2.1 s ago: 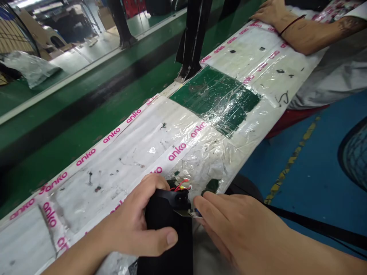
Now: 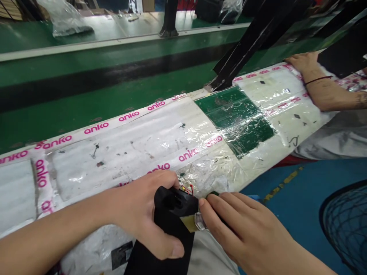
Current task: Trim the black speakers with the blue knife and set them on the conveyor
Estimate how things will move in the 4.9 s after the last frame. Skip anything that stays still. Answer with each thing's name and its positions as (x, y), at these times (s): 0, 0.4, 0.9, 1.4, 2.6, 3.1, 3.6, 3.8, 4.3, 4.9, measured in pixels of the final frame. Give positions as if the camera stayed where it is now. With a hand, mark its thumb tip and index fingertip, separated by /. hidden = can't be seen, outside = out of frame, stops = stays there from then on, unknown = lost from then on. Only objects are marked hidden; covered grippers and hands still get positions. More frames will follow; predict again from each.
blue utility knife: (201, 222) (211, 226) (205, 227) (204, 220) hidden hidden hidden (215, 215) (211, 218) (214, 221)
black speaker: (166, 233) (169, 235) (169, 236) (173, 245) (190, 227) (202, 228) (176, 232) (176, 228) stops
left hand: (180, 258)/(169, 206) (181, 257)/(173, 208) (181, 254)/(181, 209) (183, 246)/(175, 211) (206, 243)/(182, 187) (205, 245)/(191, 189) (188, 245)/(177, 206) (191, 244)/(179, 204) (187, 237)/(179, 198) (191, 235)/(179, 199)
right hand: (223, 217)/(197, 205) (226, 224)/(203, 209) (234, 232)/(204, 215) (235, 235)/(217, 241) unknown

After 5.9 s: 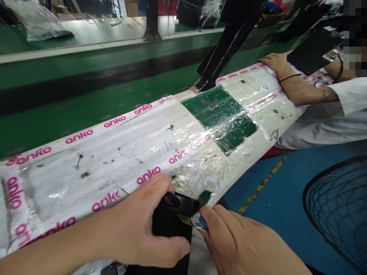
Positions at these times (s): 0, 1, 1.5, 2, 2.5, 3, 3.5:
blue utility knife: (202, 222) (204, 218) (218, 230) (219, 224) (220, 219) (227, 215) (236, 216)
black speaker: (169, 231) (177, 230) (182, 236) (170, 228) (183, 223) (193, 223) (196, 224)
left hand: (184, 245)/(169, 210) (187, 237)/(175, 212) (187, 243)/(175, 223) (170, 219)/(169, 192) (178, 237)/(173, 186) (193, 246)/(184, 194) (200, 236)/(181, 177)
right hand: (222, 228)/(199, 215) (220, 234)/(204, 225) (250, 251)/(216, 239) unknown

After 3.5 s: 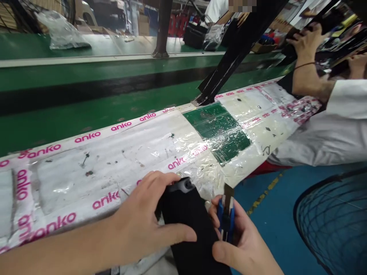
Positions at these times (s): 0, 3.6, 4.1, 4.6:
blue utility knife: (226, 220) outside outside outside
black speaker: (189, 228) (202, 66) (202, 66) hidden
right hand: (214, 235)/(213, 201) outside outside outside

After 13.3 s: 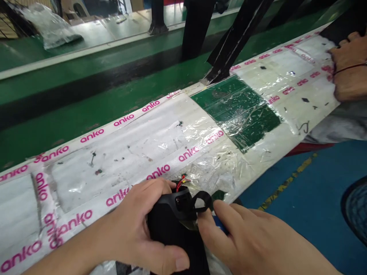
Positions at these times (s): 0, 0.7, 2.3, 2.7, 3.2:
blue utility knife: (218, 222) (217, 224) hidden (193, 229) (186, 230)
black speaker: (177, 233) (176, 240) (157, 257) (153, 254) (154, 252)
left hand: (196, 266)/(173, 212) (191, 270)/(176, 213) (177, 268)/(160, 219) outside/(155, 216) outside/(156, 214)

